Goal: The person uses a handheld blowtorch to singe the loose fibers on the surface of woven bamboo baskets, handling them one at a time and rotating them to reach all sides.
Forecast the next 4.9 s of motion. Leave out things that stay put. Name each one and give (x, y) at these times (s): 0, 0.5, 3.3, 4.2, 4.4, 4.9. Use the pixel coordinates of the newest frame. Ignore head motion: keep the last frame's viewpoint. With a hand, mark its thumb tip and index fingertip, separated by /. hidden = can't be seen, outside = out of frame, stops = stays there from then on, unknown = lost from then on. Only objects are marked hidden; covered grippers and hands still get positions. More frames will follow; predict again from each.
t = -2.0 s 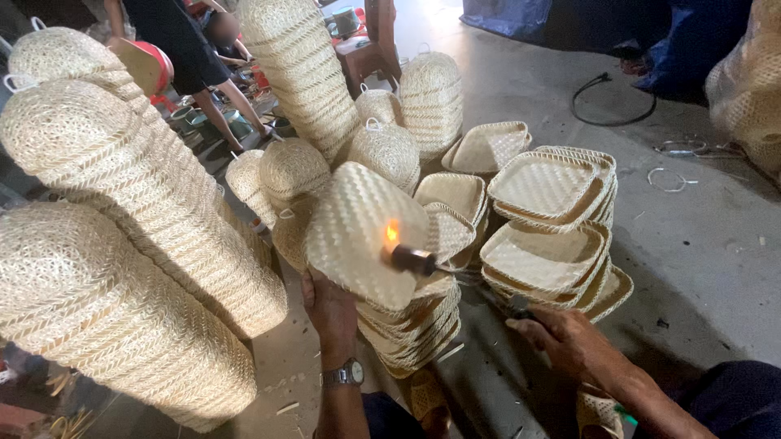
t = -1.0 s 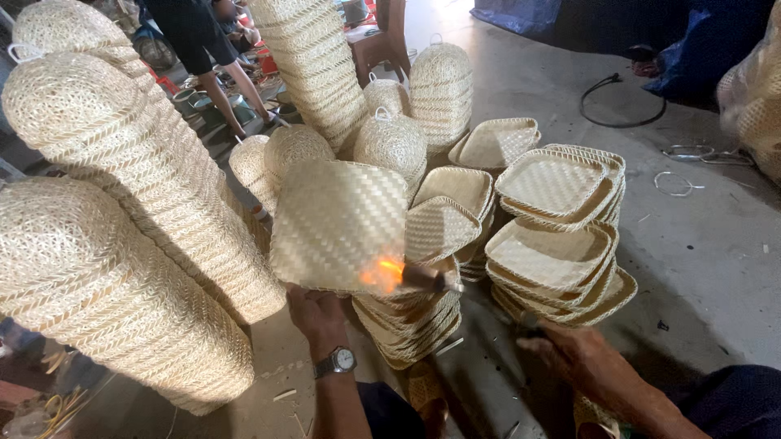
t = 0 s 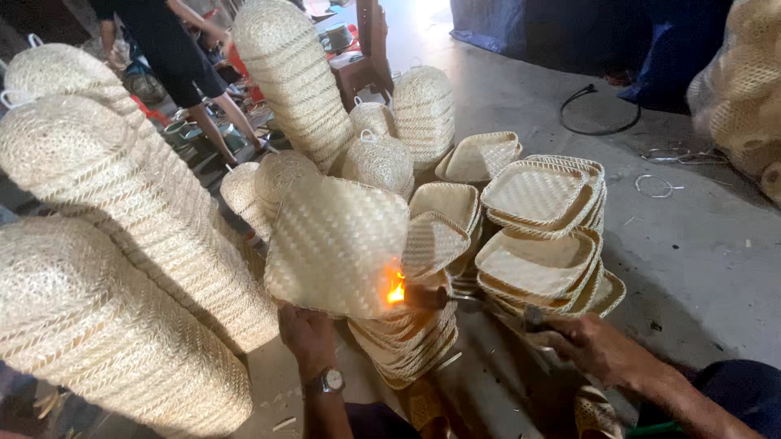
handheld gas blowtorch: (491, 305) (515, 265) (423, 205) (497, 212) (498, 218) (487, 233)
square woven bamboo tray: (337, 246) (345, 249) outside hidden hidden hidden
square woven bamboo tray: hidden hidden hidden (406, 281) (408, 284) (347, 244)
left hand: (285, 301)/(290, 283) (278, 293)/(283, 271) outside (377, 295)/(374, 303) (382, 303)/(378, 306) (326, 291)/(323, 297)
right hand: (544, 334)/(529, 324) (570, 291)/(562, 293) (491, 267)/(505, 279) (525, 253)/(532, 263) (523, 256)/(527, 261) (517, 267)/(523, 276)

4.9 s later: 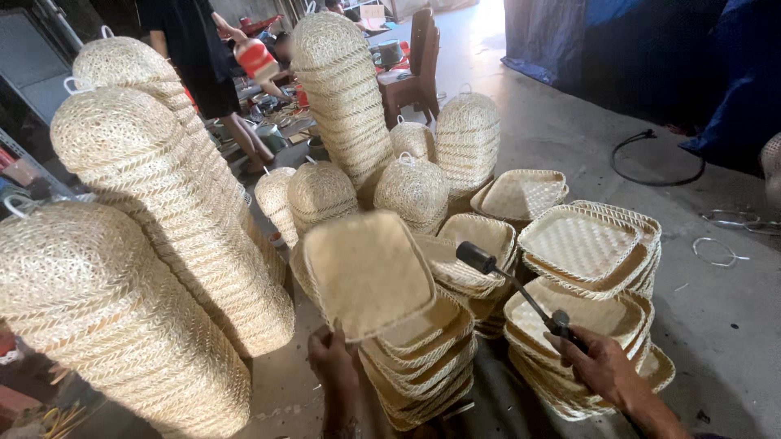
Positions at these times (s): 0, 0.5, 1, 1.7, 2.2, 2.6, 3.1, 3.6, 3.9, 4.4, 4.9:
handheld gas blowtorch: (524, 290) (495, 326) (510, 322) (527, 300) (535, 277) (497, 259) (479, 270) (543, 272) (546, 265) (533, 311) (489, 328)
square woven bamboo tray: (369, 274) (372, 254) (372, 259) (391, 271) (404, 283) (413, 287) (412, 286) (439, 290) (472, 300) (499, 400) (446, 320)
left hand: (340, 323)/(335, 327) (340, 319)/(339, 318) (335, 321)/(335, 320) (341, 321)/(342, 317) (347, 320)/(349, 316) (353, 320)/(356, 317) (354, 319)/(357, 318) (377, 336)/(385, 336) (423, 359)/(417, 346) (428, 349)/(431, 341) (384, 323)/(393, 315)
right hand: (554, 338)/(559, 346) (532, 381)/(534, 367) (552, 370)/(547, 354) (568, 341)/(559, 331) (575, 314)/(570, 311) (533, 300)/(527, 291) (504, 306)/(503, 296) (539, 338)/(548, 338) (530, 337)/(544, 341) (572, 387)/(580, 385) (530, 382)/(528, 373)

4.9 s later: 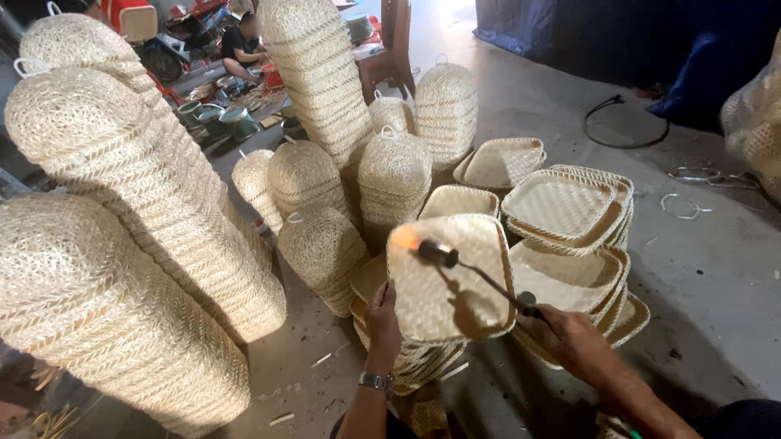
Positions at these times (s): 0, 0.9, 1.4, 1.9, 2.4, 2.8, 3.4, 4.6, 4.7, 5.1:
handheld gas blowtorch: (491, 282) (498, 295) (515, 293) (522, 276) (571, 246) (617, 276) (653, 222) (629, 290) (617, 293) (599, 290)
square woven bamboo tray: (449, 278) (377, 245) (380, 249) (402, 260) (455, 259) (497, 240) (545, 291) (540, 250) (537, 253) (520, 241)
left hand: (390, 285)/(398, 278) (339, 288)/(338, 278) (338, 291)/(334, 280) (353, 287)/(353, 278) (402, 269)/(400, 262) (441, 248)/(447, 247) (474, 252)/(477, 247) (488, 237)/(491, 231) (477, 234)/(484, 233) (469, 237)/(474, 232)
right hand: (531, 325)/(527, 319) (537, 342)/(542, 336) (555, 329)/(551, 323) (567, 311)/(566, 305) (600, 289)/(609, 280) (656, 314)/(657, 308) (634, 288)/(656, 282) (674, 357)/(663, 380) (673, 363)/(657, 381) (654, 362)/(635, 355)

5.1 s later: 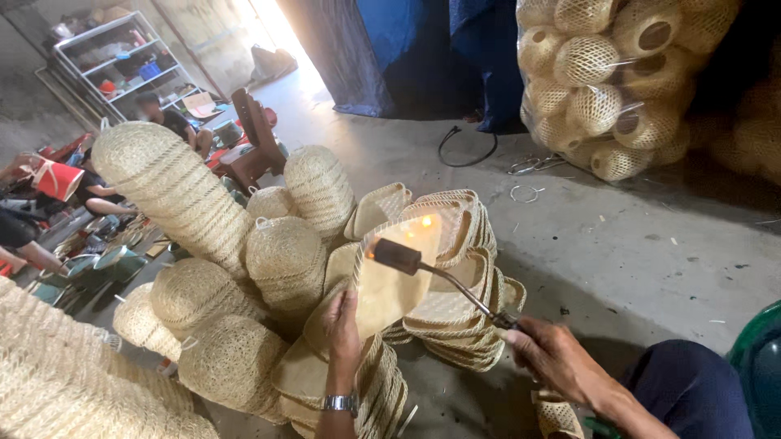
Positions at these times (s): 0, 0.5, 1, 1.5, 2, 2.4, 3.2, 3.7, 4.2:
handheld gas blowtorch: (464, 290) (479, 281) (496, 272) (500, 278) (497, 306) (478, 280) (449, 305) (462, 315) (455, 329)
square woven bamboo tray: (395, 273) (378, 289) (352, 294) (338, 292) (326, 278) (353, 284) (350, 272) (324, 281) (326, 272)
left hand: (350, 288)/(357, 281) (333, 301)/(341, 301) (290, 309)/(303, 307) (268, 324)/(284, 313) (263, 319)/(277, 302) (298, 315)/(314, 307) (325, 300)/(327, 294) (301, 320)/(308, 312) (287, 322)/(298, 303)
right hand: (518, 332)/(510, 332) (534, 319)/(531, 328) (548, 303)/(565, 333) (545, 304)/(564, 334) (541, 327)/(552, 349) (523, 303)/(538, 331) (496, 321)/(495, 325) (513, 329)/(511, 335) (511, 342)/(492, 334)

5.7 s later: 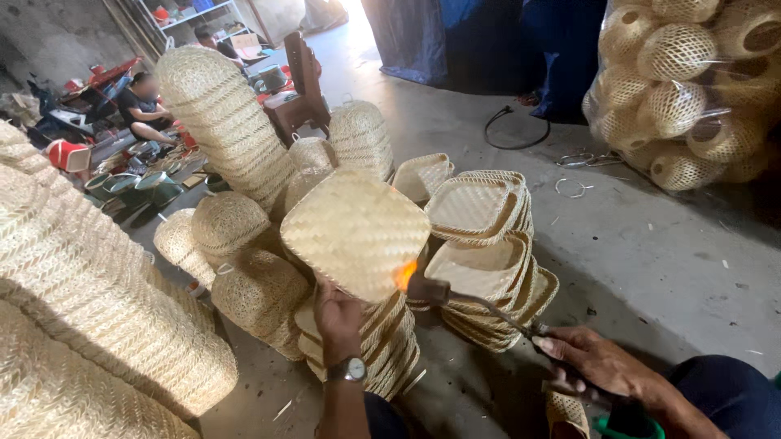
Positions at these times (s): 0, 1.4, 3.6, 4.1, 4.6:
handheld gas blowtorch: (500, 316) (458, 252) hidden (474, 217) (488, 234)
square woven bamboo tray: (355, 234) (372, 299) outside hidden hidden
left hand: (320, 280)/(330, 265) (371, 286)/(381, 279) outside (369, 304)/(363, 297) (371, 304)/(353, 300)
right hand: (548, 343)/(544, 355) (506, 271)/(506, 283) unknown

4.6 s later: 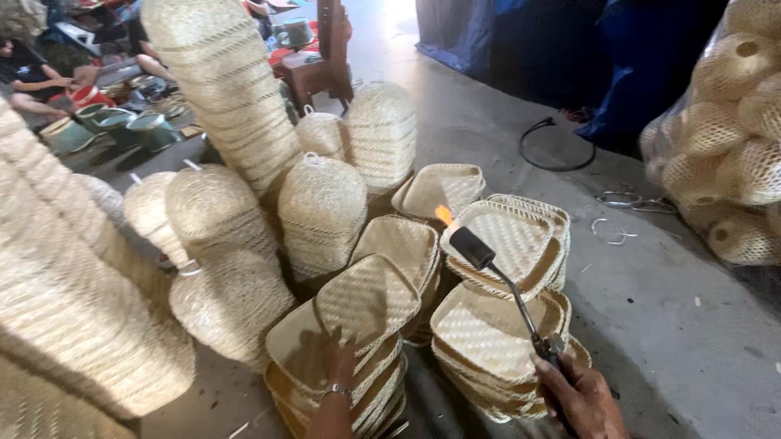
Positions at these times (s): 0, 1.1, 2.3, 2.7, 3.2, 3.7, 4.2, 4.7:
handheld gas blowtorch: (519, 300) (491, 305) (492, 336) (500, 354) (520, 351) (516, 304) (507, 268) (420, 271)
small square woven bamboo tray: (366, 301) (361, 278) (333, 253) (341, 259) (354, 265) (362, 272) (379, 284) (388, 291)
left hand: (353, 334)/(333, 323) (343, 313)/(342, 316) (305, 333)/(300, 316) (301, 329)/(300, 320) (302, 330)/(301, 316) (304, 325)/(303, 312) (314, 333)/(318, 319) (323, 331)/(323, 314)
right hand: (540, 360)/(544, 382) (513, 354)/(518, 382) (524, 400)/(529, 400) (548, 402)/(537, 389) (560, 397)/(557, 380) (555, 351)/(552, 341) (540, 314)/(540, 308) (466, 314)/(460, 297)

